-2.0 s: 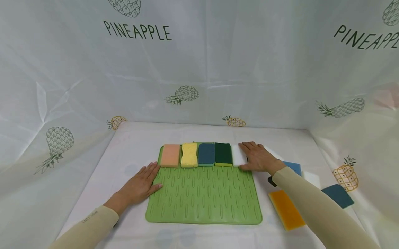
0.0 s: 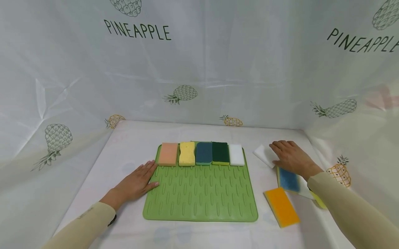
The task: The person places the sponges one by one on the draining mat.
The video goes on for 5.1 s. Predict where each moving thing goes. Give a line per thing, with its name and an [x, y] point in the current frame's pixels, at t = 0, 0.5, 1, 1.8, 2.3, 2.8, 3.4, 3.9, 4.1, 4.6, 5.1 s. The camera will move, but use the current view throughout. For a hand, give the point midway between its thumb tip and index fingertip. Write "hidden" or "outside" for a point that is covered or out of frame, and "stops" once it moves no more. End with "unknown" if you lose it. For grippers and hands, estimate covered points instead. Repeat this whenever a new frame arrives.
white sponge: [266, 156] [270, 156] [272, 156] [267, 148] [261, 146] [255, 144] [228, 147] [195, 165] [182, 172] [163, 186] [162, 190]
right hand: [276, 155] [275, 157] [276, 158] [271, 150] [267, 149] [260, 146] [232, 149] [196, 166] [183, 173] [164, 189] [162, 193]

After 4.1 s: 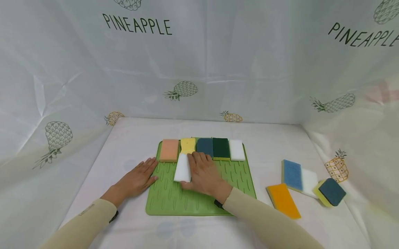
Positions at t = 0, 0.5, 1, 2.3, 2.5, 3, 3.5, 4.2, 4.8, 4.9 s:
white sponge: [184, 168] [166, 183] [164, 186] stops
right hand: [185, 170] [167, 186] [164, 189] [164, 188] [171, 180] [217, 164] [257, 175] [290, 204] [286, 201] [285, 198]

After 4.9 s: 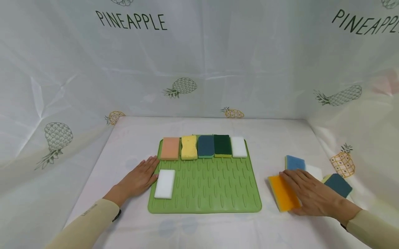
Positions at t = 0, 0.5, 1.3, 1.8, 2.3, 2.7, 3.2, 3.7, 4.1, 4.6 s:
orange sponge: [285, 193] [272, 168] [237, 156] [212, 162] [194, 179] [191, 182] stops
right hand: [288, 195] [277, 169] [241, 158] [214, 164] [195, 180] [191, 184] stops

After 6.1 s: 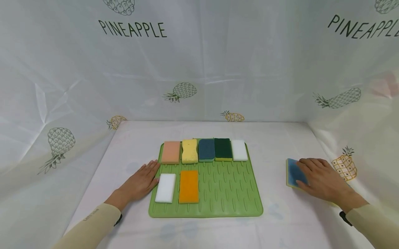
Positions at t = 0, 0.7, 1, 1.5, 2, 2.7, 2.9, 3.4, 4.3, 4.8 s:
light blue sponge: [297, 174] [297, 174] [298, 174] [297, 173] [283, 162] [249, 158] [237, 162] [217, 178] [209, 184] [208, 185]
right hand: [299, 175] [306, 172] [304, 173] [303, 176] [288, 163] [252, 160] [240, 164] [218, 179] [209, 185] [208, 186]

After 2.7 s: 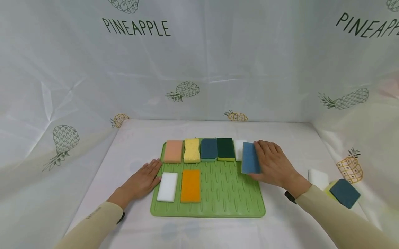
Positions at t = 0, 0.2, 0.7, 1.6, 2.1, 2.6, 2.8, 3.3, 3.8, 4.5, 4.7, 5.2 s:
light blue sponge: [252, 158] [240, 162] [220, 178] [212, 184] stops
white sponge: [319, 180] [319, 180] [319, 180] [319, 180] [319, 180] [319, 180] [319, 180] [319, 180] [319, 180] [319, 180] [318, 183] [305, 174]
dark blue and yellow sponge: [343, 194] [343, 194] [343, 194] [343, 194] [343, 194] [343, 194] [343, 194] [343, 194] [343, 194] [343, 194] [338, 195] [322, 186]
right hand: [255, 160] [243, 164] [221, 179] [212, 185] [210, 185] [211, 185] [215, 179] [255, 171] [303, 179] [329, 189] [328, 189] [315, 178]

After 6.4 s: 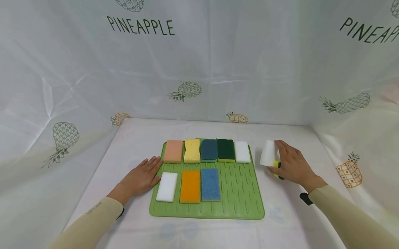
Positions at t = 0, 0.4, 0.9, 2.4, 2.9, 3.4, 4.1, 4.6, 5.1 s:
white sponge: [269, 154] [262, 156] [260, 155] [246, 165] [235, 181] [230, 183] stops
dark blue and yellow sponge: [282, 167] [275, 167] [273, 167] [266, 154] stops
right hand: [278, 156] [270, 157] [269, 156] [252, 167] [239, 182] [234, 186] [232, 187] [247, 167] [262, 153]

